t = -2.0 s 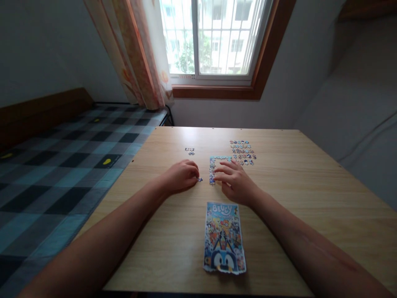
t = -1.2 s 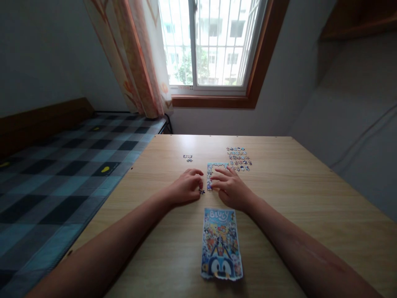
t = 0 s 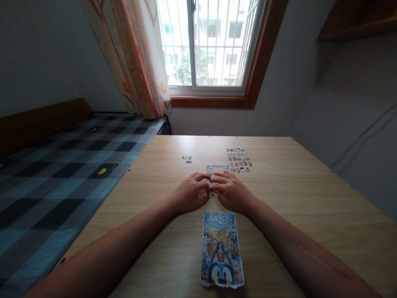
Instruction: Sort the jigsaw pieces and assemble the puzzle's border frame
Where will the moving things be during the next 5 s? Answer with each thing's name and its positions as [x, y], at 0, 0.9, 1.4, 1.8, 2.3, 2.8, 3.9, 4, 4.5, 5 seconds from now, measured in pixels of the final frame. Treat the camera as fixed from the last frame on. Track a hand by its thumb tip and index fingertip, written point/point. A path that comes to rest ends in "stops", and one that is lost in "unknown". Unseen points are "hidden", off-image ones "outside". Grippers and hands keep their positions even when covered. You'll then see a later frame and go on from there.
left hand: [207, 196]/[210, 194] [208, 195]/[209, 196] [205, 187]/[206, 191] [206, 187]/[206, 189] [210, 188]/[208, 169] [206, 179]/[204, 169] [181, 162]/[181, 155] [183, 160]/[183, 155] [181, 162]/[180, 162] [183, 161]/[183, 159]
right hand: [220, 192]/[209, 193] [220, 192]/[208, 193] [214, 191]/[210, 194] [217, 188]/[211, 189] [228, 175]/[223, 178] [235, 169]/[230, 172] [242, 163]/[244, 175] [243, 163]/[244, 175] [243, 166]/[244, 177] [238, 169]/[241, 180]

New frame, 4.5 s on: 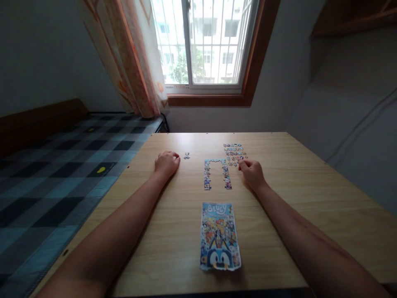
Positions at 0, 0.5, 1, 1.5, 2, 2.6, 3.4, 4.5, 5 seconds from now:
navy and cream edge jigsaw piece: [187, 154] [187, 154] [185, 157] [185, 165] [184, 165] [180, 172] [204, 177] [211, 178] [213, 178]
left hand: [179, 158]/[178, 158] [181, 158]/[181, 155] [182, 159]/[183, 159] [185, 156]/[183, 162] [184, 165]/[188, 165] [175, 173]/[178, 173] [204, 183]/[197, 179] [213, 179]/[209, 181] [214, 179]/[210, 181]
right hand: [239, 160]/[241, 171] [234, 162]/[238, 174] [235, 162]/[238, 173] [235, 162]/[237, 173] [235, 161]/[238, 173] [235, 162]/[237, 174] [225, 169]/[229, 180] [216, 182]/[212, 182] [217, 182]/[214, 184]

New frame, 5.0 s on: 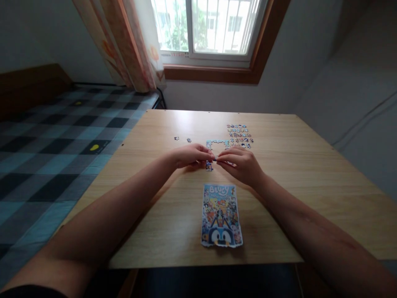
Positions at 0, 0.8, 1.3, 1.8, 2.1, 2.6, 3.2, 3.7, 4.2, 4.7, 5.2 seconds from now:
navy and cream edge jigsaw piece: [215, 159] [212, 167] stops
dark edge jigsaw piece: [189, 141] [189, 141] [189, 141] [189, 141] [189, 141] [189, 141] [188, 141] [200, 141] [199, 143] [198, 142] [215, 151]
left hand: [216, 159]/[211, 161] [208, 164]/[196, 163] [208, 166]/[197, 165] [208, 157]/[195, 163] [198, 141]/[189, 152] [184, 139]/[182, 136] [189, 143]/[188, 142] [190, 138]/[189, 139] [196, 145]/[197, 144] [197, 142]/[197, 145] [213, 150]/[216, 146]
right hand: [219, 163]/[216, 164] [217, 168]/[214, 172] [215, 171]/[213, 175] [223, 157]/[220, 160] [232, 148]/[229, 151] [234, 146]/[232, 149] [230, 148]/[228, 151] [230, 148]/[227, 152] [228, 149]/[226, 153] [228, 150]/[225, 153] [221, 157]/[219, 156]

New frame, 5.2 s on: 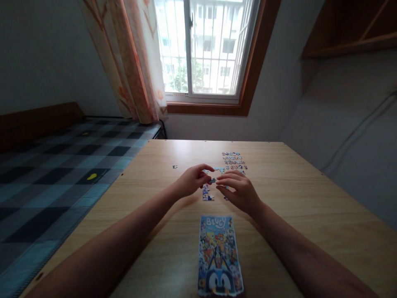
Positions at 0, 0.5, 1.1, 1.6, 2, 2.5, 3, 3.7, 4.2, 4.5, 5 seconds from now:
dark edge jigsaw piece: [212, 180] [215, 187] [216, 198] stops
blue and white edge jigsaw piece: [175, 167] [175, 167] [175, 167] [175, 167] [175, 167] [175, 167] [175, 167] [176, 171] [176, 174] [202, 172] [218, 180]
left hand: [210, 179]/[214, 175] [210, 179]/[214, 176] [210, 195]/[216, 178] [210, 196]/[215, 179] [210, 196]/[215, 180] [192, 164]/[195, 161] [171, 166]/[170, 164] [175, 173]/[174, 174] [175, 175]/[174, 174] [202, 173]/[197, 174] [217, 183]/[214, 182]
right hand: [218, 186]/[216, 186] [218, 189]/[215, 191] [219, 199]/[217, 204] [220, 199]/[217, 204] [220, 198]/[218, 206] [231, 178]/[229, 180] [233, 175]/[230, 176] [230, 177]/[227, 179] [229, 178]/[227, 181] [228, 179]/[225, 181] [221, 187]/[219, 186]

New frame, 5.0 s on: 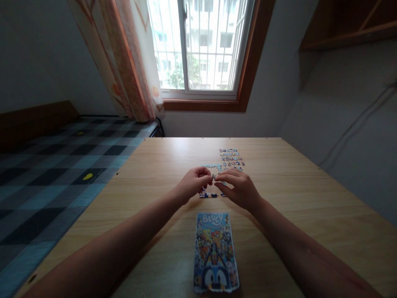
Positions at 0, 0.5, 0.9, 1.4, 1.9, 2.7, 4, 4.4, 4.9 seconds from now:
blue and white edge jigsaw piece: [213, 178] [214, 180] [214, 180] [221, 192] [219, 195] stops
left hand: [213, 181]/[210, 179] [215, 182]/[210, 182] [214, 184]/[210, 184] [210, 187]/[211, 186] [212, 193]/[215, 184] [212, 191]/[217, 187] [213, 186]/[216, 186] [204, 180]/[203, 168] [205, 182]/[204, 171]
right hand: [216, 184]/[215, 184] [215, 184]/[214, 182] [216, 183]/[213, 183] [223, 192]/[221, 196] [221, 196]/[219, 200] [226, 191]/[224, 194] [227, 194]/[223, 197] [226, 190]/[222, 188] [225, 180]/[223, 169]

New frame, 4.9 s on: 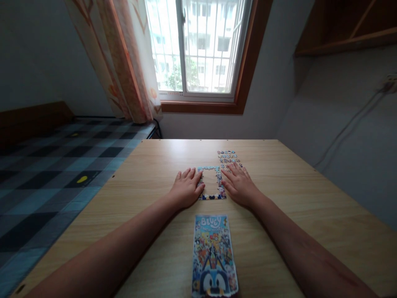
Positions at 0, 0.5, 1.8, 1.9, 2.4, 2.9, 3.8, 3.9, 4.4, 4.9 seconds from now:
left hand: [204, 185]/[202, 173] [204, 182]/[200, 172] [197, 173]/[190, 167] [197, 173]/[190, 167] [189, 167]/[191, 163] [181, 166]/[185, 164] [179, 172]/[182, 171] stops
right hand: [223, 182]/[221, 171] [221, 181]/[220, 169] [219, 180]/[219, 168] [220, 178]/[220, 166] [230, 172]/[225, 161] [253, 169]/[247, 165] [254, 165]/[251, 158] [253, 165]/[250, 158] [248, 167]/[244, 159] [247, 167]/[243, 160]

